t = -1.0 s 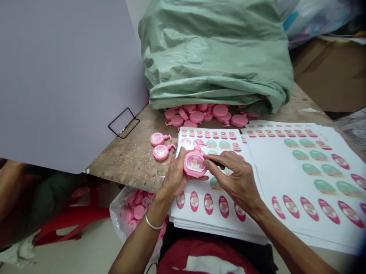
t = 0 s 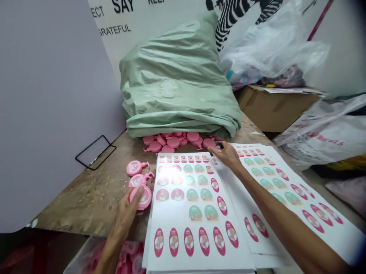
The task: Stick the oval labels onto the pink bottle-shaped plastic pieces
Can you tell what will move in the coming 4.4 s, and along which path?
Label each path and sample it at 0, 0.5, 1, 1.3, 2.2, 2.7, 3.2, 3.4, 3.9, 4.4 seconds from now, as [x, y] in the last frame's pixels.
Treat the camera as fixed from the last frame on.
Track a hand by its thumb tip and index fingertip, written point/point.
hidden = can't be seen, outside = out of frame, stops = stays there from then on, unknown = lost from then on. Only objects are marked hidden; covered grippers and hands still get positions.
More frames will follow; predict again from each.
black tweezers: [220, 145] [215, 147] [199, 190] [193, 187] [190, 195] [187, 185] [186, 186] [186, 185] [186, 185] [182, 171]
pink plastic bottle piece: [141, 197] [132, 183] [134, 188] stops
pink plastic bottle piece: [209, 143] [206, 146] [173, 196] [158, 190] [162, 184] [168, 188] [168, 188] [167, 187] [167, 187] [171, 193]
left hand: [146, 188]/[145, 189] [154, 176]/[154, 175] [169, 191]/[170, 187] [162, 185]/[162, 180] [165, 178]/[165, 175] [156, 177]/[167, 174] [156, 177]/[168, 175] [154, 177]/[168, 173] [154, 176]/[168, 173] [163, 190]/[164, 183]
right hand: [206, 149]/[214, 145] [201, 149]/[208, 149] [193, 196]/[193, 179] [190, 187]/[190, 188] [183, 193]/[188, 195] [177, 185]/[175, 181] [177, 185]/[174, 181] [176, 185]/[174, 180] [176, 184]/[174, 179] [170, 181]/[181, 158]

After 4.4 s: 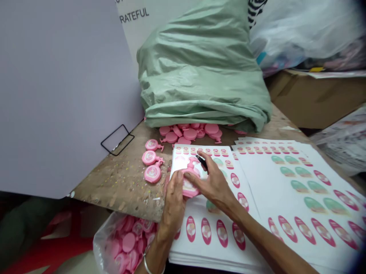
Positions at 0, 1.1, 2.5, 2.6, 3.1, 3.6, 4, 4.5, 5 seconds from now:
black tweezers: [202, 161] [200, 169] [193, 182] [193, 183] [192, 186] [214, 172] [213, 173] [213, 173] [215, 161]
pink plastic bottle piece: [189, 183] [155, 165] stops
pink plastic bottle piece: hidden [185, 174] [175, 162] [178, 164] [179, 164] [188, 171] [189, 172] [190, 172] [188, 175]
left hand: [183, 178]/[183, 172] [179, 160]/[187, 157] [179, 160]/[179, 153] [182, 161]/[182, 155] [185, 161]/[182, 154] [174, 154]/[192, 158] [176, 155]/[191, 157] [176, 155]/[192, 157] [199, 176]/[191, 162]
right hand: [190, 170]/[201, 149] [188, 178]/[191, 166] [191, 180]/[192, 183] [191, 181]/[192, 184] [184, 186]/[190, 186] [200, 169]/[197, 164] [199, 171]/[197, 166] [199, 171]/[196, 166] [197, 168]/[205, 153]

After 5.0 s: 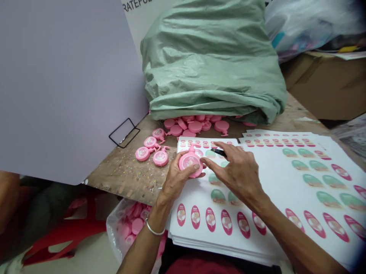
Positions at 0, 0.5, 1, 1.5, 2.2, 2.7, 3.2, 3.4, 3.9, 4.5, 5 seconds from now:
black tweezers: [218, 152] [233, 130] [221, 149] [212, 159] [214, 162] [214, 164] [212, 165] [212, 164] [212, 164] [214, 141] [206, 151]
pink plastic bottle piece: [190, 164] [164, 163] [165, 165] stops
pink plastic bottle piece: [221, 126] [221, 126] [206, 157] [186, 167] [185, 167] [192, 169] [192, 169] [192, 168] [193, 168] [179, 172] [159, 157]
left hand: [202, 166]/[194, 153] [165, 154]/[164, 157] [189, 156]/[189, 154] [193, 161]/[188, 158] [191, 161]/[188, 158] [182, 154]/[194, 155] [180, 153]/[194, 155] [180, 152]/[195, 155] [184, 154]/[194, 154] [182, 165]/[182, 166] [161, 153]/[159, 151]
right hand: [200, 159]/[209, 144] [222, 132]/[229, 131] [217, 152]/[215, 150] [210, 158]/[211, 160] [206, 160]/[212, 162] [201, 163]/[198, 162] [201, 164]/[197, 161] [201, 163]/[197, 161] [202, 162]/[198, 160] [199, 146]/[204, 137] [189, 129]/[200, 122]

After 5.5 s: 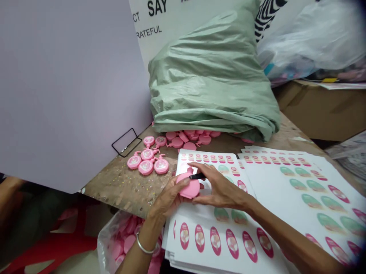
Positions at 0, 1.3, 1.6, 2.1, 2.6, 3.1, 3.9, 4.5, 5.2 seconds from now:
black tweezers: [197, 177] [199, 175] [197, 175] [200, 178] [205, 183] [204, 182] [203, 182] [193, 173] [197, 152]
pink plastic bottle piece: [188, 186] [176, 185] [176, 185] [177, 185] [182, 187] [182, 187] [182, 186] [184, 189] [155, 178]
left hand: [189, 177]/[195, 177] [180, 177]/[180, 174] [180, 177]/[181, 173] [178, 177]/[178, 173] [169, 172]/[185, 173] [169, 172]/[183, 170] [168, 171]/[182, 170] unknown
right hand: [194, 195]/[190, 165] [196, 174]/[197, 177] [193, 176]/[196, 177] [193, 162]/[201, 169] [191, 181]/[187, 181] [191, 182]/[187, 179] [191, 182]/[188, 179] [181, 183]/[191, 162] [187, 137]/[190, 139]

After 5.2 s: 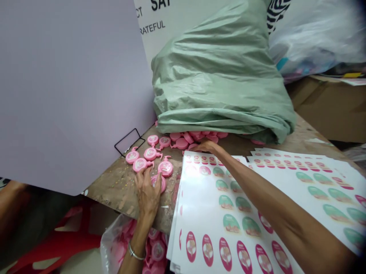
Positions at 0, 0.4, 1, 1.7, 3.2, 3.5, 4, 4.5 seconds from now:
black tweezers: [205, 157] [207, 145] [230, 172] [219, 171] [231, 188] stops
pink plastic bottle piece: [194, 147] [199, 148] [191, 177] [195, 177] [199, 183] stops
left hand: [160, 174]/[155, 167] [181, 168]/[189, 170] [200, 170]/[196, 169] [201, 171]/[199, 169] [186, 166]/[203, 167] [185, 166]/[204, 168] [185, 166]/[203, 167] [190, 166]/[203, 168]
right hand: [192, 139]/[195, 141] [197, 152]/[202, 146] [223, 169]/[223, 170] [214, 170]/[216, 171] [211, 182]/[208, 180] stops

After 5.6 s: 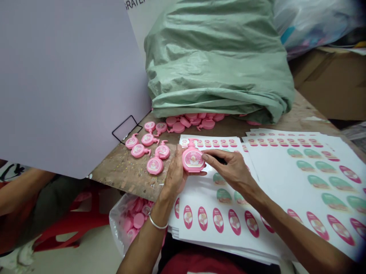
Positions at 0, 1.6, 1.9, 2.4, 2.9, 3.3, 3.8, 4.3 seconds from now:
black tweezers: [218, 159] hidden [213, 140] stops
pink plastic bottle piece: [161, 127] [161, 127] [161, 127] [161, 127] [151, 149] [145, 162] [140, 180] [121, 212]
pink plastic bottle piece: [150, 126] [150, 126] [150, 126] [150, 126] [137, 146] [129, 163] hidden hidden
pink plastic bottle piece: [132, 142] [132, 142] [131, 141] [133, 143] [123, 165] [114, 186] hidden hidden
pink plastic bottle piece: [148, 139] [148, 139] [148, 139] [148, 139] [138, 159] [132, 177] hidden hidden
pink plastic bottle piece: [138, 150] [138, 150] [138, 150] [138, 150] [130, 178] hidden hidden hidden
pink plastic bottle piece: [162, 151] [162, 151] [162, 151] [162, 151] [157, 172] [157, 191] hidden hidden
pink plastic bottle piece: [155, 165] [155, 165] [155, 165] [155, 165] [130, 184] hidden hidden hidden
pink plastic bottle piece: [193, 160] [168, 160] [168, 160] [168, 160] [168, 177] [171, 183] [147, 219] hidden
left hand: [182, 144]/[196, 146] [155, 149]/[156, 150] [125, 137]/[130, 138] [145, 119]/[149, 122] [130, 134]/[142, 141] [123, 152]/[135, 158] [101, 191]/[122, 196] [105, 170]/[116, 175]
right hand: [202, 156]/[199, 155] [204, 125]/[215, 122] [211, 140]/[211, 139] [158, 131]/[157, 126] [146, 148]/[148, 146] [167, 192]/[156, 163] [150, 225]/[131, 200] [136, 214]/[129, 194]

